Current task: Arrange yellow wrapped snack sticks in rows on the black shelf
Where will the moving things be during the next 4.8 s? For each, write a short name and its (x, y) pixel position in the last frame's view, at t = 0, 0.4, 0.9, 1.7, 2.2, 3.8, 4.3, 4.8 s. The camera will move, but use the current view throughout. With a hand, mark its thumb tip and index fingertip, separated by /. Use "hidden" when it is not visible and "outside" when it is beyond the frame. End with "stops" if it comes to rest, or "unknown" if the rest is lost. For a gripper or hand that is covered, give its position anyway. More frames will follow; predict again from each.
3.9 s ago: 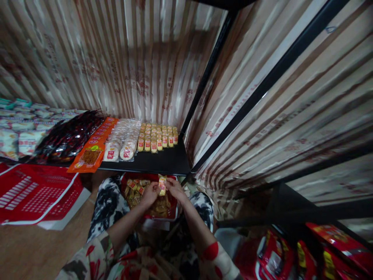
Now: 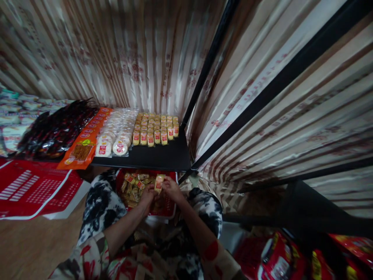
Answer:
yellow wrapped snack stick: (159, 183) (163, 174) (174, 147) (172, 139) stops
right hand: (162, 184)/(162, 177) (165, 177)/(165, 168) (177, 148)/(179, 143) (174, 139)/(175, 134) (174, 140)/(175, 135) (158, 187)/(157, 190) (164, 180)/(166, 182) (165, 182)/(166, 179)

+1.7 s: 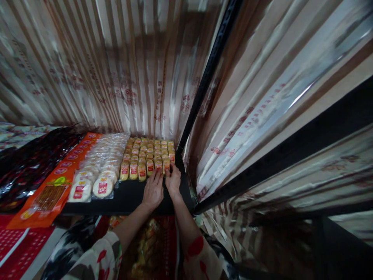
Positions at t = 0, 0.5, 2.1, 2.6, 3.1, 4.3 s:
yellow wrapped snack stick: hidden hidden hidden (151, 240) (151, 232) (177, 164)
left hand: (160, 186)/(164, 174) (160, 186)/(164, 175) (142, 253)/(146, 244) (142, 254)/(147, 237) (144, 228)/(145, 213) (172, 178)/(175, 170)
right hand: (169, 170)/(170, 163) (169, 172)/(170, 164) (150, 240)/(149, 243) (157, 235)/(160, 234) (158, 239)/(161, 230) (176, 171)/(180, 164)

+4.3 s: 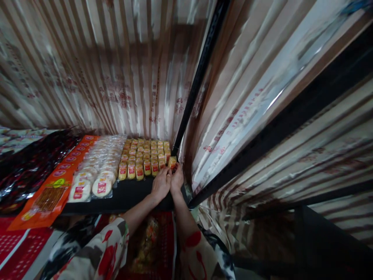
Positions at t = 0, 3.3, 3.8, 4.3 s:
yellow wrapped snack stick: hidden (149, 234) (144, 229) (149, 216)
left hand: (168, 176)/(170, 168) (147, 251)/(143, 243) (137, 234)/(138, 237) (148, 217)/(146, 219)
right hand: (171, 170)/(175, 163) (152, 219)/(152, 228) (151, 225)/(151, 220) (154, 221)/(153, 218)

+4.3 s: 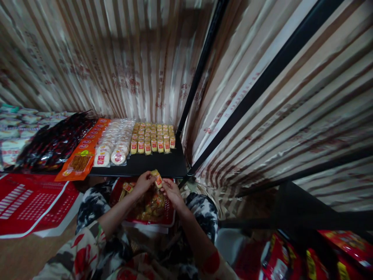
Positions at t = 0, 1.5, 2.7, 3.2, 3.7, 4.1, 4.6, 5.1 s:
yellow wrapped snack stick: (157, 180) (174, 147) stops
yellow wrapped snack stick: hidden hidden hidden hidden (149, 197) (151, 194) (151, 187) (156, 172)
left hand: (157, 177)/(155, 179) (166, 158)/(169, 151) (146, 198)/(148, 197) (151, 210)/(151, 209) (149, 202)/(148, 195) (144, 195)/(147, 190) (144, 182)/(146, 187) (156, 169)/(155, 172)
right hand: (161, 181)/(160, 181) (175, 150)/(176, 145) (153, 191)/(150, 191) unknown

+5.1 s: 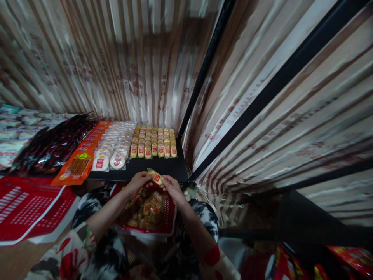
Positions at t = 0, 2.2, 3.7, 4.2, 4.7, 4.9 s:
yellow wrapped snack stick: (156, 178) (179, 137) stops
left hand: (156, 175)/(155, 178) (178, 134)/(180, 134) (138, 194)/(138, 191) unknown
right hand: (161, 178)/(160, 179) (173, 150)/(177, 144) unknown

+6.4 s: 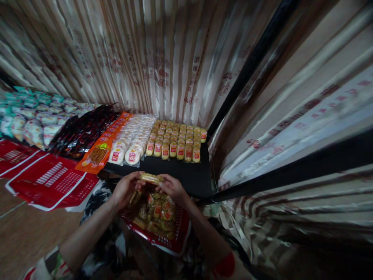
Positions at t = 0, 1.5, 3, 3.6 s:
yellow wrapped snack stick: (150, 179) (189, 160) (209, 140) (208, 140)
left hand: (140, 174)/(144, 174) (190, 161)/(186, 156) (206, 137)/(207, 136) (206, 135)/(207, 131)
right hand: (159, 184)/(156, 178) (191, 165)/(191, 157) (200, 154)/(209, 149) (199, 157)/(206, 149)

